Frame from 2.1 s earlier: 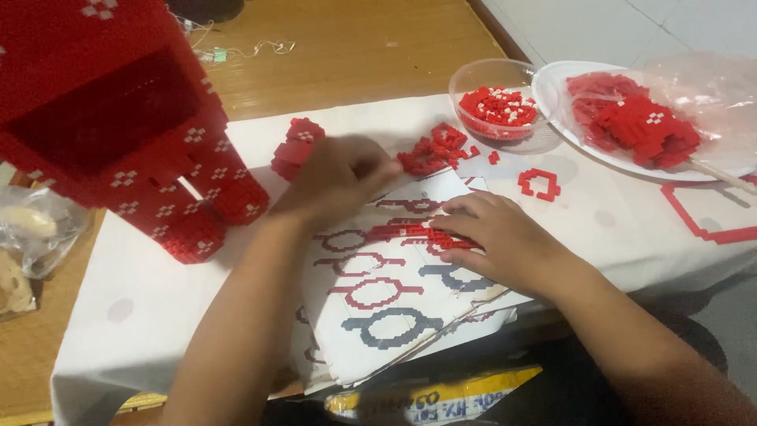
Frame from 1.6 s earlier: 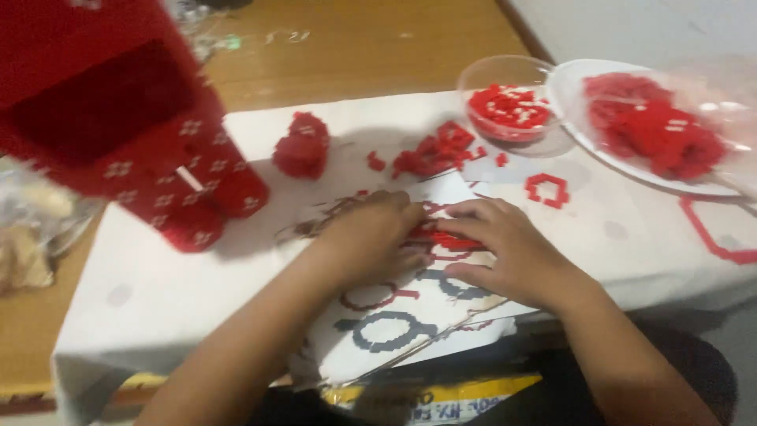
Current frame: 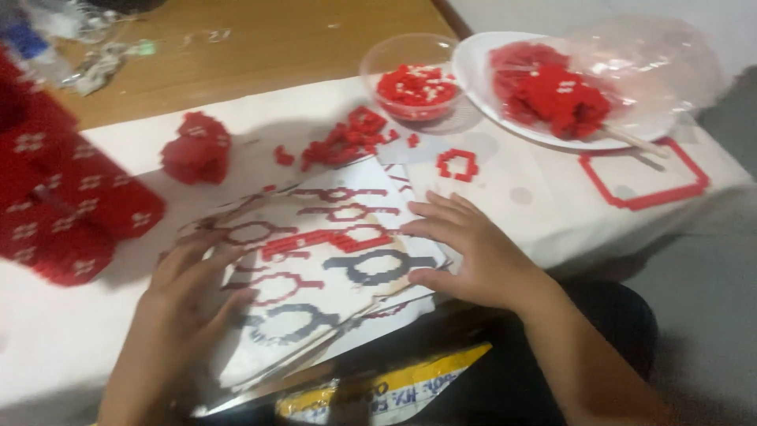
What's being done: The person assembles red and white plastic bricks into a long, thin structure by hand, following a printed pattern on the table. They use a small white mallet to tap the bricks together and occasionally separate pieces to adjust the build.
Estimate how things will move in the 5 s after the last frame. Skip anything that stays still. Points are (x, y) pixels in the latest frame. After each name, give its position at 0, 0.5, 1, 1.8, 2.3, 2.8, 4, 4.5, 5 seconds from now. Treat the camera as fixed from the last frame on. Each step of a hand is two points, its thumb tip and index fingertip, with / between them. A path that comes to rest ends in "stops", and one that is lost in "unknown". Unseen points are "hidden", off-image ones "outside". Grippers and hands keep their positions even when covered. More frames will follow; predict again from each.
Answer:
long thin red brick strip: (325, 241) (325, 241) (325, 241) (307, 235) (316, 248) (301, 250) (306, 239) (306, 242) (306, 246)
small white mallet: (627, 138) (627, 138) (640, 130) (453, 219) (436, 224) (376, 224) (350, 259) (362, 239) (361, 248)
left hand: (249, 296)/(242, 253) (241, 296)/(240, 262) (250, 288)/(251, 256) (260, 272)/(274, 253) (281, 278)/(287, 264) (265, 280)/(275, 256) (272, 275)/(272, 271) (272, 274)/(265, 279) (275, 275)/(267, 281)
right hand: (409, 279)/(398, 234) (562, 172)/(573, 144) (656, 142)/(659, 139) (490, 244)/(475, 275) (482, 255)/(470, 284) (417, 249)/(414, 257) (379, 277)/(390, 288) (414, 270)/(412, 278) (402, 278)/(403, 281)

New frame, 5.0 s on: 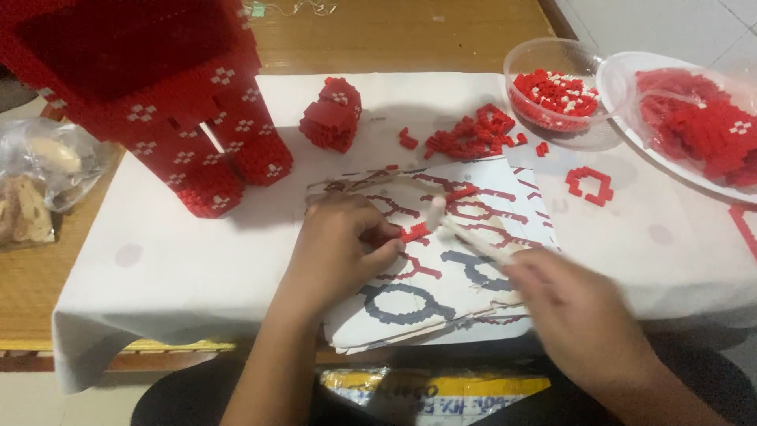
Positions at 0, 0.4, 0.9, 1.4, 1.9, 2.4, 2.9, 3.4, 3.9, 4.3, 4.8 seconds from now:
long thin red brick strip: (426, 225) (426, 222) (444, 230) (459, 239) (445, 237) (449, 240) (441, 238) (440, 238) (443, 248) (443, 259) (442, 240)
small white mallet: (475, 240) (574, 181) (588, 208) (567, 243) (512, 244) (529, 241) (490, 256) (552, 253) (634, 208) (526, 233) (487, 250)
left hand: (395, 245)/(386, 249) (397, 247)/(393, 234) (399, 249)/(403, 231) (400, 247)/(407, 229) (402, 252)/(406, 226) (401, 251)/(407, 234) (404, 249)/(407, 245) (404, 251)/(402, 245) (391, 233)/(403, 216) (402, 249)/(399, 249) (400, 244)/(395, 239)
right hand: (518, 282)/(510, 286) (593, 236)/(564, 252) (625, 247)/(588, 262) (604, 279)/(569, 283) (546, 281)/(540, 302) (566, 284)/(549, 302) (527, 290)/(520, 302) (571, 311)/(551, 314) (637, 256)/(609, 277) (570, 278)/(549, 290) (543, 282)/(519, 287)

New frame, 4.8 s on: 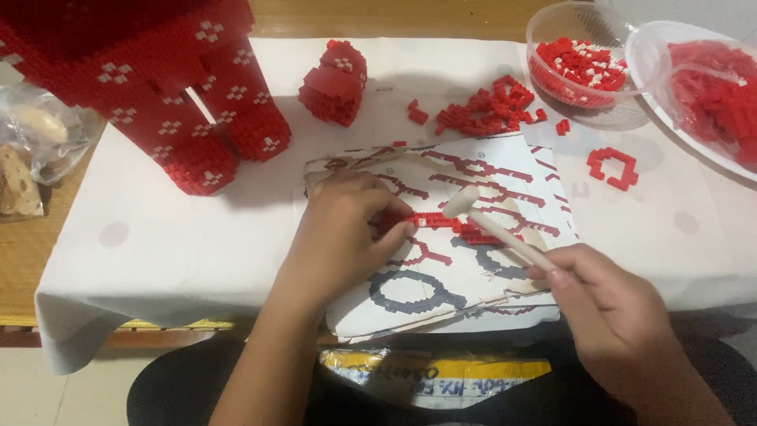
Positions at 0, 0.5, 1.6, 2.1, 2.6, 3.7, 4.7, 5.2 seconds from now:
long thin red brick strip: (457, 225) (450, 227) (452, 208) (462, 208) (460, 207) (461, 202) (467, 200) (483, 164)
small white mallet: (504, 235) (505, 216) (611, 212) (604, 226) (554, 238) (475, 230) (602, 204) (579, 183)
left hand: (410, 228)/(405, 222) (410, 228)/(404, 225) (405, 222)/(399, 203) (398, 216)/(397, 207) (419, 242)/(419, 220) (411, 225)/(404, 220) (408, 229)/(406, 210) (407, 217)/(402, 192)
right hand: (565, 272)/(537, 276) (569, 278)/(545, 270) (649, 256)/(616, 267) (650, 274)/(606, 272) (606, 280)/(572, 282) (530, 268)/(513, 264) (616, 262)/(594, 263) (601, 209)/(611, 189)

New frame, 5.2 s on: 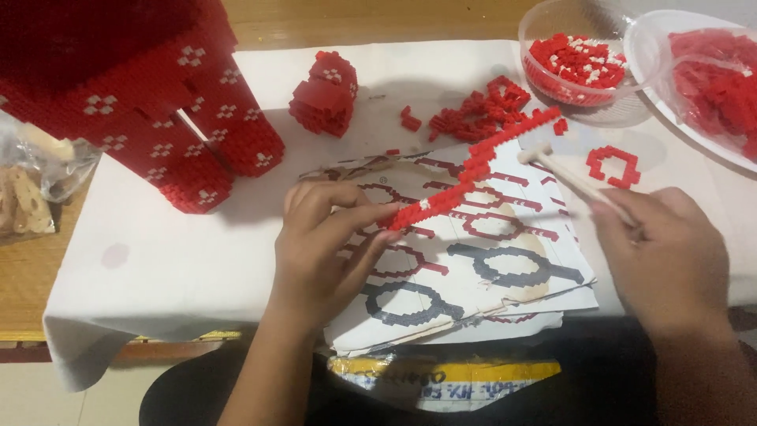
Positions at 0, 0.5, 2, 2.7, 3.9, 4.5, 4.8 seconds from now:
long thin red brick strip: (471, 175) (493, 150) (499, 256) (544, 252) (613, 372) (611, 416) outside
left hand: (397, 232)/(390, 206) (450, 275)/(422, 240) (524, 304)/(516, 293) (538, 315)/(535, 299) (555, 397)/(514, 327) (528, 403)/(474, 360) outside/(469, 370)
right hand: (601, 212)/(610, 190) (509, 291)/(498, 243) (535, 297)/(533, 272) (536, 284)/(554, 288) (574, 379)/(562, 355) (627, 423)/(563, 398) outside/(569, 412)

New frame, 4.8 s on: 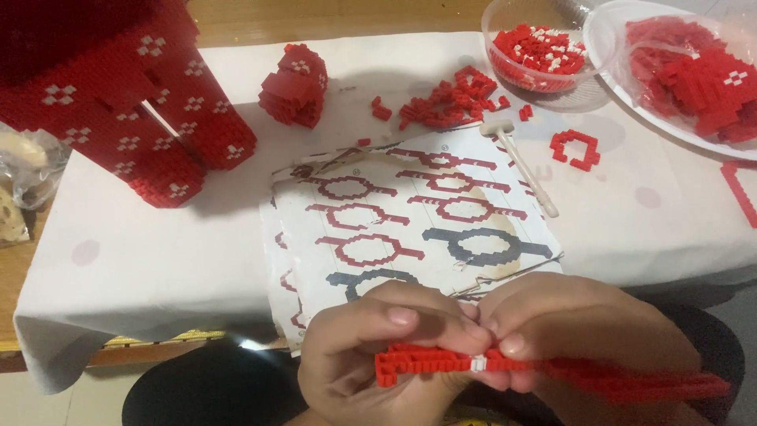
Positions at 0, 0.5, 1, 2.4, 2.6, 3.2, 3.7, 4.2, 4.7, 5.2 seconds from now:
long thin red brick strip: (544, 367) (523, 282) (476, 155) (433, 67) (434, 71) (420, 83) (414, 79) (413, 69) (411, 61) (415, 59)
left hand: (473, 370)/(407, 318) (473, 322)/(433, 264) (456, 215)/(445, 173) (440, 112)/(425, 95) (436, 108)/(435, 99) (434, 117)/(427, 111) (423, 99)/(421, 97) (423, 96)/(422, 93) (421, 93)/(416, 80) (425, 99)/(420, 82)
right hand: (549, 370)/(512, 361) (498, 305)/(490, 298) (464, 156)/(461, 176) (439, 88)/(450, 86) (437, 92)/(449, 92) (430, 99)/(442, 97) (440, 87)/(446, 91) (434, 112)/(439, 98) (447, 105)/(443, 90) (449, 100)/(446, 93)

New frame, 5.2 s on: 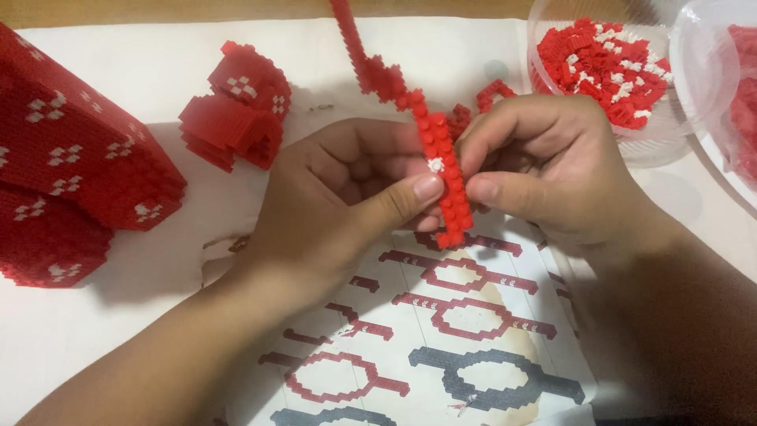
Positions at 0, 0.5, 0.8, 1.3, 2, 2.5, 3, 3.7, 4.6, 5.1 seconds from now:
long thin red brick strip: (421, 116) (431, 121) (445, 141) (394, 121) (382, 114) (385, 117) (321, 78) (322, 69) (331, 69) (329, 69)
left hand: (431, 189)/(427, 148) (440, 202)/(436, 156) (448, 219)/(447, 184) (399, 152)/(403, 159) (378, 140)/(389, 138) (381, 149)/(392, 154) (316, 130)/(332, 129) (322, 99)/(332, 123) (329, 108)/(347, 119) (330, 110)/(342, 126)
right hand: (468, 194)/(465, 172) (471, 187)/(467, 177) (471, 175)/(475, 180) (559, 121)/(549, 181) (527, 204)/(539, 207) (528, 199)/(521, 210) (451, 153)/(450, 147) (497, 100)/(499, 76) (506, 80)/(517, 62) (478, 133)/(485, 121)

